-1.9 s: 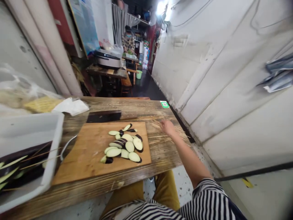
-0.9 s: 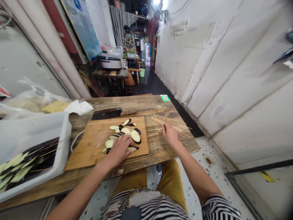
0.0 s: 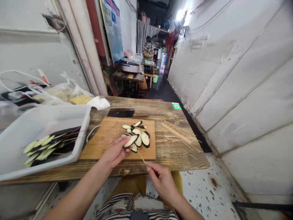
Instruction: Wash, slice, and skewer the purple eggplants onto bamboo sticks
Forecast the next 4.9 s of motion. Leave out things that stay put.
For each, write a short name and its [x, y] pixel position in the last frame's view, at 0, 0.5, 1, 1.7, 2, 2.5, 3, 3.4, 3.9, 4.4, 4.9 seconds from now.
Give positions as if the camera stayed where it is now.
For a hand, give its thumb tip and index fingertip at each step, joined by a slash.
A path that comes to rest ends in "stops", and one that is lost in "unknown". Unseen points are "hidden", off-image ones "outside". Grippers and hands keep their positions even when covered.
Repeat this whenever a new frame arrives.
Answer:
left hand: [131, 138]/[131, 138] [133, 138]/[132, 138] [134, 138]/[133, 139] [133, 139]/[134, 138] [134, 139]/[135, 138] [135, 138]/[135, 139] [137, 138]/[135, 140] stops
right hand: [148, 169]/[141, 163] [148, 168]/[142, 164] [149, 168]/[143, 163] [151, 170]/[143, 165] [151, 171]/[143, 166] [151, 170]/[144, 165] [151, 170]/[144, 165] [152, 170]/[144, 165] [151, 168]/[144, 164] [150, 167]/[144, 167] [150, 162]/[144, 165]

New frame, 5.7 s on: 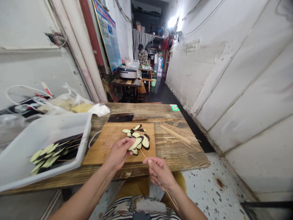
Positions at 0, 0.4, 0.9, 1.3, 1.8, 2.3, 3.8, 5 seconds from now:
bamboo skewer: [146, 158] [144, 158] [145, 156] [145, 160] [161, 161] [161, 170] [157, 171] [155, 174]
oval eggplant slice: [136, 144] [135, 144] [136, 143] [135, 145] [159, 157] [158, 165] [154, 168] [152, 171]
large oval eggplant slice: [146, 142] [146, 142] [146, 142] [146, 142] [146, 141] [142, 139] [132, 138] [135, 137]
left hand: [137, 140]/[135, 142] [137, 140]/[135, 142] [138, 140]/[136, 142] [137, 142]/[135, 143] [144, 144]/[145, 134] [143, 140]/[142, 137] [134, 140]/[134, 134] [136, 138]/[137, 135]
right hand: [148, 159]/[142, 163] [146, 162]/[140, 161] [146, 155]/[142, 159] [147, 165]/[143, 168] [162, 167]/[158, 168] [163, 177]/[158, 177] [161, 181]/[154, 178] [160, 184]/[153, 182]

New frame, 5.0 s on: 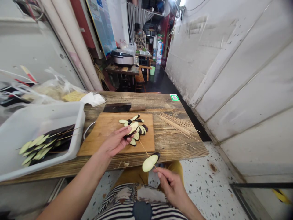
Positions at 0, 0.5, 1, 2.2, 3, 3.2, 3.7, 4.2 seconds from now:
large oval eggplant slice: [132, 128] [133, 129] [133, 128] [134, 129] [135, 131] [136, 132] [134, 130] [136, 133]
right hand: [159, 174]/[152, 173] [159, 176]/[152, 173] [159, 175]/[153, 174] [160, 177]/[152, 174] [159, 177]/[151, 174] [158, 176]/[151, 173] [155, 177]/[148, 178] [155, 178]/[147, 178]

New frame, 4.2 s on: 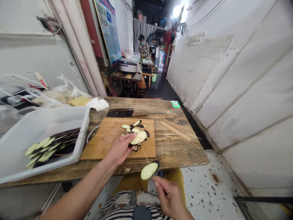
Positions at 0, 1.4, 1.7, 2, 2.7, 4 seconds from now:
bamboo skewer: [152, 173] hidden [165, 166] [151, 169] [146, 171] [149, 172]
oval eggplant slice: [150, 170] hidden [162, 162] [150, 165] [143, 168] [146, 170]
large oval eggplant slice: [139, 138] hidden [160, 152] [146, 155] [138, 157] [141, 159]
oval eggplant slice: hidden [123, 141] [123, 141] [124, 141] [127, 136] [129, 136]
left hand: [139, 134]/[140, 136] [111, 138]/[110, 135] [124, 146]/[123, 138] [126, 145]/[121, 139] [127, 140]/[123, 136] [127, 137]/[128, 134]

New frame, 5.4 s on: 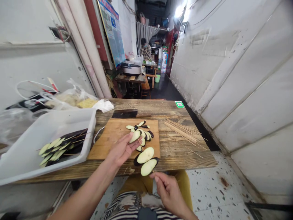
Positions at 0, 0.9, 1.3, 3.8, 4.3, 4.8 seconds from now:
bamboo skewer: [152, 170] [152, 172] [152, 170] hidden [159, 158] [147, 171]
oval eggplant slice: [149, 167] [149, 169] [149, 167] hidden [158, 155] [144, 168]
large oval eggplant slice: [145, 156] [145, 157] [146, 156] hidden [156, 146] [139, 158]
oval eggplant slice: [135, 136] [137, 140] [137, 140] hidden [152, 139] [133, 152]
left hand: [134, 136]/[136, 134] [137, 137]/[139, 137] [139, 138]/[140, 137] [125, 145]/[125, 136] [124, 143]/[124, 138] [127, 139]/[128, 135]

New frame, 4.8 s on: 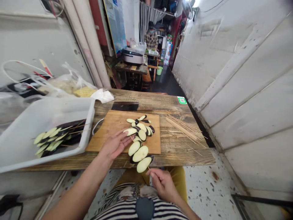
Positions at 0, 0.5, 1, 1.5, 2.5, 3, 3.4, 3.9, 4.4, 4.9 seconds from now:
left hand: [128, 134]/[129, 130] [131, 134]/[132, 130] [131, 131]/[130, 127] [134, 133]/[134, 126] [132, 132]/[135, 131] [133, 134]/[134, 131] [134, 136]/[132, 132] [132, 134]/[132, 130] [133, 133]/[133, 130] [134, 133]/[134, 132]

